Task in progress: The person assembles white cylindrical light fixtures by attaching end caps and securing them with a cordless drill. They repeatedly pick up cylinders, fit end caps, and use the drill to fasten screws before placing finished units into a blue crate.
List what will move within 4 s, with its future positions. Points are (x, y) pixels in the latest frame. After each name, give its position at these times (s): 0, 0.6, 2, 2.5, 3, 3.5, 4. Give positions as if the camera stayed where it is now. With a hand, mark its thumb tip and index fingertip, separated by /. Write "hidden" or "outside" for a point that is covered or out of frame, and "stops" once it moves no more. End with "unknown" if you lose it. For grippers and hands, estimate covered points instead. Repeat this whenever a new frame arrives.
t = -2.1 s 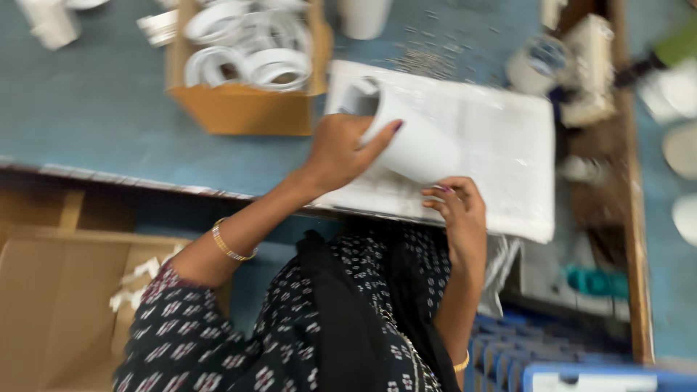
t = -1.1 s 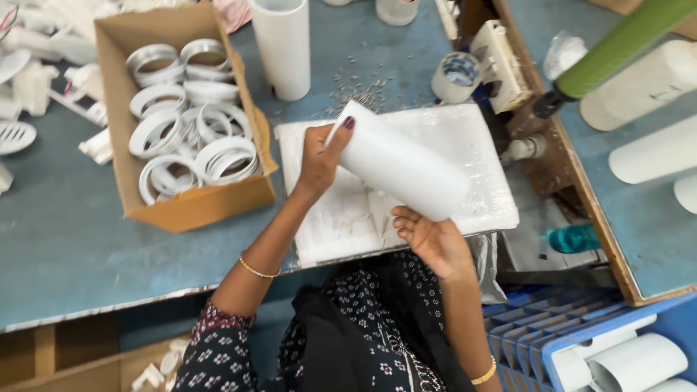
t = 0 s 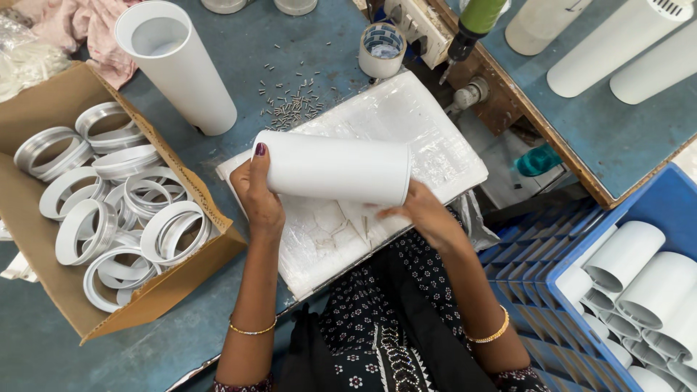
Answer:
white cylindrical fixture tube: (332, 168) (342, 176) (326, 179) (313, 169) (318, 169) (335, 188) (283, 155)
white end cap ring: (407, 175) (413, 190) (400, 199) (417, 197) (433, 186) (409, 180) (392, 167)
left hand: (260, 152)/(282, 169) (268, 154)/(284, 177) (257, 159)/(269, 189) (240, 154)/(263, 152) (262, 162)/(282, 151) (284, 171)/(305, 162) (263, 163)/(284, 145)
right hand: (384, 184)/(380, 169) (387, 183)/(380, 160) (398, 188)/(389, 170) (418, 184)/(414, 171) (446, 187)/(438, 181) (398, 209)/(421, 165) (380, 194)/(392, 186)

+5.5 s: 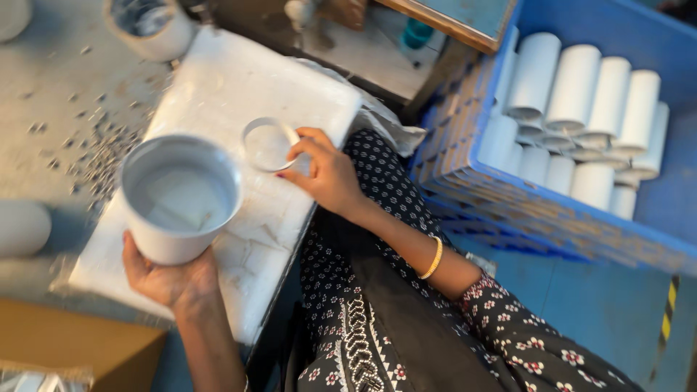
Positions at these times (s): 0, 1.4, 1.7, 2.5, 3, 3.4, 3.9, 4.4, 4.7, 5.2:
white cylindrical fixture tube: (178, 199) outside (675, 139) (532, 170) hidden hidden hidden hidden hidden hidden
white end cap ring: (270, 145) (199, 168) (215, 161) (242, 154) (271, 137) (272, 124) (202, 228) outside outside outside
left hand: (123, 240)/(139, 203) (231, 182)/(227, 178) (247, 189)/(239, 174) (268, 191)/(268, 177) (290, 160)/(284, 152) (285, 148)/(280, 142) (201, 289)/(187, 280) outside outside (256, 230)/(249, 223)
right hand: (281, 177)/(293, 158) outside (666, 152)/(667, 145) (535, 170)/(534, 175) (520, 160)/(521, 163) unknown

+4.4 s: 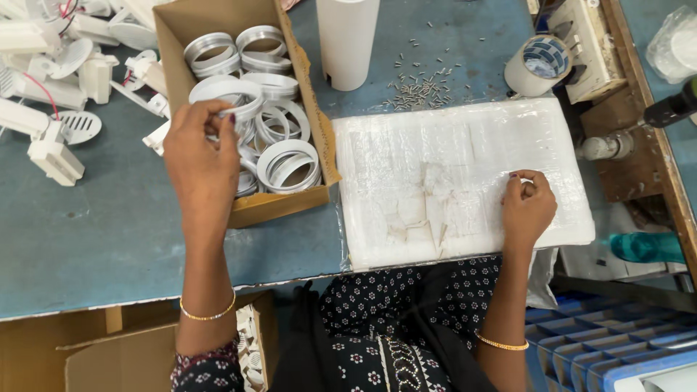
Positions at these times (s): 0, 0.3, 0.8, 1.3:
left hand: (229, 120)/(230, 110) (228, 118)/(225, 102) (426, 230)/(428, 221) (423, 231)/(424, 224)

